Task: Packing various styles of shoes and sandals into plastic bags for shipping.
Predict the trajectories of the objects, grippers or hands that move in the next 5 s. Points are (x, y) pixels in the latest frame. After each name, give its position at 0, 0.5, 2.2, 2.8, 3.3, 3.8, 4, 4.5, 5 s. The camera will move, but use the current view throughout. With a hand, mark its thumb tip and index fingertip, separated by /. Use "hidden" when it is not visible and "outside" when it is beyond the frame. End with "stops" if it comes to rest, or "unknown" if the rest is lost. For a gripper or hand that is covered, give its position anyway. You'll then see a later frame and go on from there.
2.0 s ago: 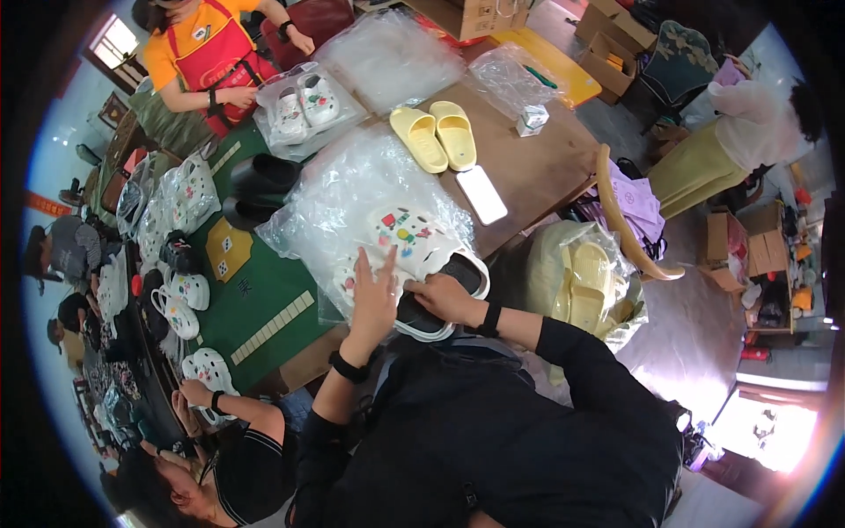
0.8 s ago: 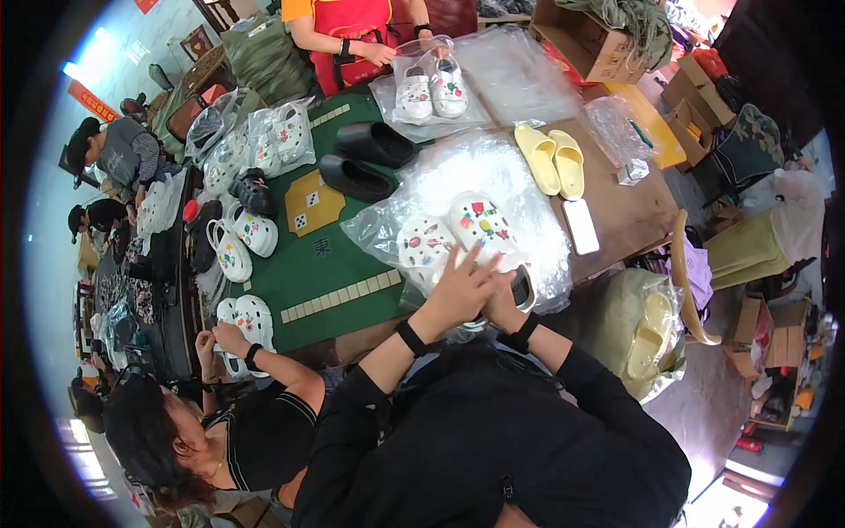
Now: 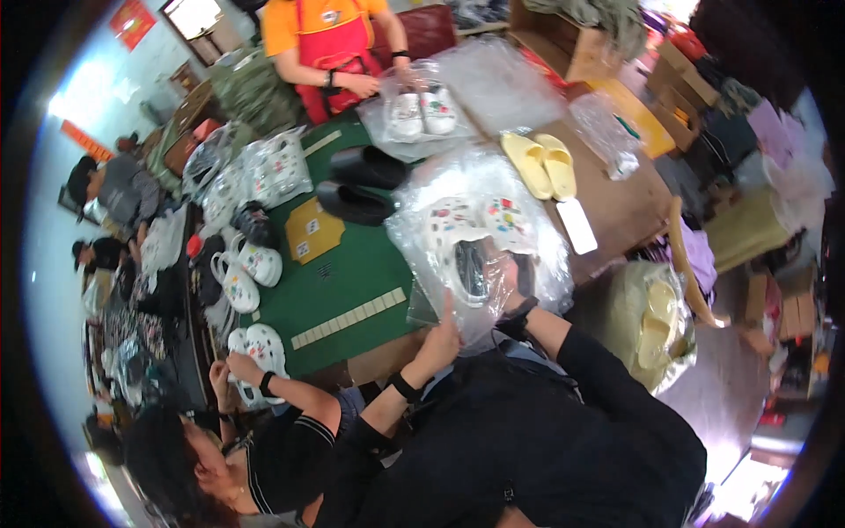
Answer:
pair of white clogs with colorful charms: (481, 246) (458, 234) (529, 148) (477, 30) (478, 98) stops
clear plastic bag: (462, 257) (464, 254) (528, 142) (471, 32) (476, 92) stops
left hand: (452, 333)/(439, 295) (454, 312)/(459, 289) (474, 295)/(469, 271) (475, 303)/(472, 279) (477, 299)/(477, 276) (481, 281)/(481, 257) (482, 282)/(477, 256) (422, 318)/(419, 295) (409, 282)/(407, 259)
right hand: (479, 261)/(474, 244) (481, 269)/(472, 241) (532, 87)/(542, 87) (508, 24)/(502, 16) (488, 116)/(489, 119) (484, 214)/(479, 214) (489, 254)/(481, 248) (482, 280)/(472, 261) (473, 293)/(463, 276)

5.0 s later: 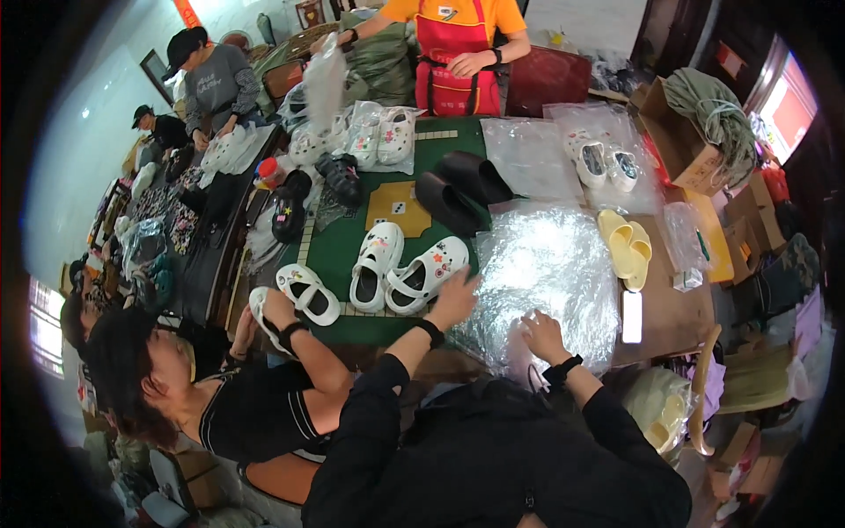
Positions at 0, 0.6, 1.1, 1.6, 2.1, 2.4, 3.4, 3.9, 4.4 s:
teal clog: hidden hidden (314, 183) (314, 183) (307, 219) (311, 219) (383, 158) (511, 137) (511, 137)
black clog with charms: (341, 178) (341, 178) (341, 178) (350, 176) (353, 159) (353, 159) (353, 159) (344, 198) (359, 168)
left hand: (474, 300)/(482, 278) (387, 233)/(377, 219) (357, 200)/(326, 214) (348, 184)/(330, 184) (327, 235)/(316, 227) (334, 224)/(328, 229) (422, 181)/(423, 167) (336, 188)/(318, 178) (357, 186)/(358, 169)
right hand: (523, 336)/(522, 317) (527, 348)/(525, 330) (530, 358)/(528, 339) stops

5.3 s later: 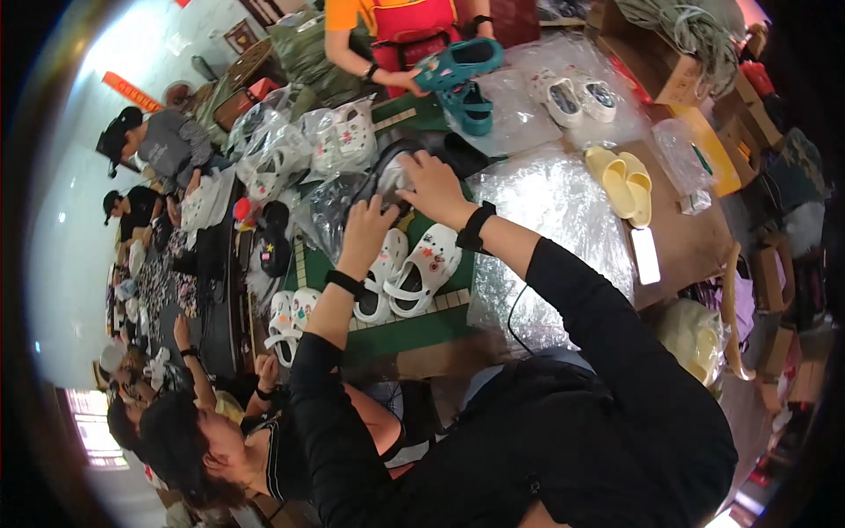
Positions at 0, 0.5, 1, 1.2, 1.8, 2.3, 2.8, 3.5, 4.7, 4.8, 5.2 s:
black clog with charms: (387, 178) (381, 200) (295, 218) stops
frosted plastic bag with printed label: (393, 174) (465, 197) (529, 215) (518, 212) (541, 217) (574, 275) (534, 261) (513, 222) (500, 72) (514, 60) (471, 142)
dark translucent plastic bag: (327, 214) (354, 214) stops
left hand: (383, 222)/(391, 212) (361, 236)/(372, 217) (455, 211)/(454, 171) (522, 244)/(517, 217) (501, 239)/(491, 236) (545, 287)/(552, 273) (519, 266)/(506, 250) (455, 242)/(450, 233) (453, 116)/(394, 89) (471, 109)/(410, 82) (438, 187)/(414, 159)
right hand: (404, 191)/(405, 162) (512, 208)/(516, 199) (566, 240)/(567, 234) (549, 235)/(542, 231) (601, 231)/(605, 222) (594, 211)/(589, 198) (559, 211)/(547, 198) (586, 164)/(584, 145) (554, 162)/(556, 145) (564, 159)/(567, 148) (510, 206)/(510, 178)

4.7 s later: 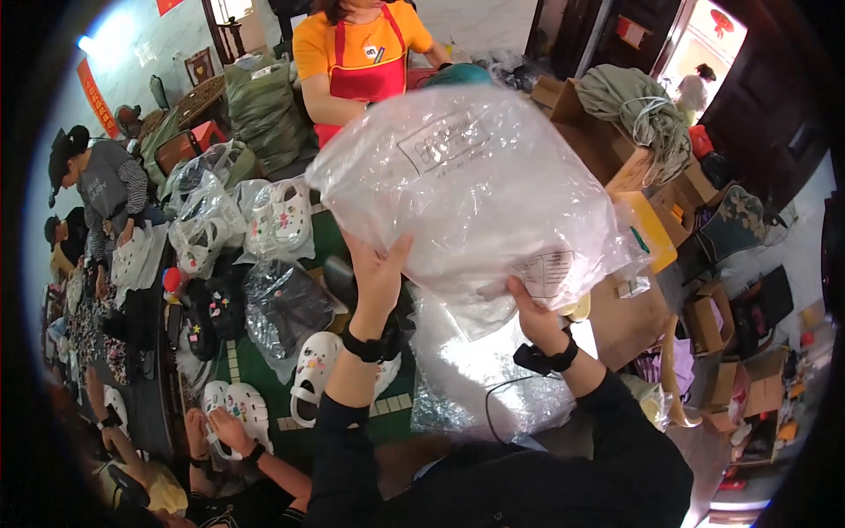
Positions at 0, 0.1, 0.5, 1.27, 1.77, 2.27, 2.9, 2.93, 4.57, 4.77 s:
frosted plastic bag with printed label: (465, 191) (479, 171) (418, 244) (353, 219) (370, 237) stops
pair of yellow slide sandals: (576, 306) (576, 306) (576, 306) (576, 306) (576, 306) (576, 306) (576, 306) (576, 306) (533, 273) (572, 273)
left hand: (409, 240)/(346, 199) (426, 227)/(364, 189) (380, 294)/(356, 261) (385, 392)/(372, 373) (442, 412)/(441, 392) (476, 427)/(487, 410) (489, 418)/(490, 395) (489, 418)/(490, 395) (489, 433)/(492, 413) (478, 429)/(484, 407)
right hand: (508, 285)/(510, 267) (515, 275)/(518, 262) (452, 310)/(453, 281) (366, 241)/(367, 227) (383, 296)/(384, 289) (546, 416)/(544, 411) (546, 405)/(543, 398) (545, 406)/(541, 399) (548, 272)/(552, 261) (568, 281)/(572, 267)

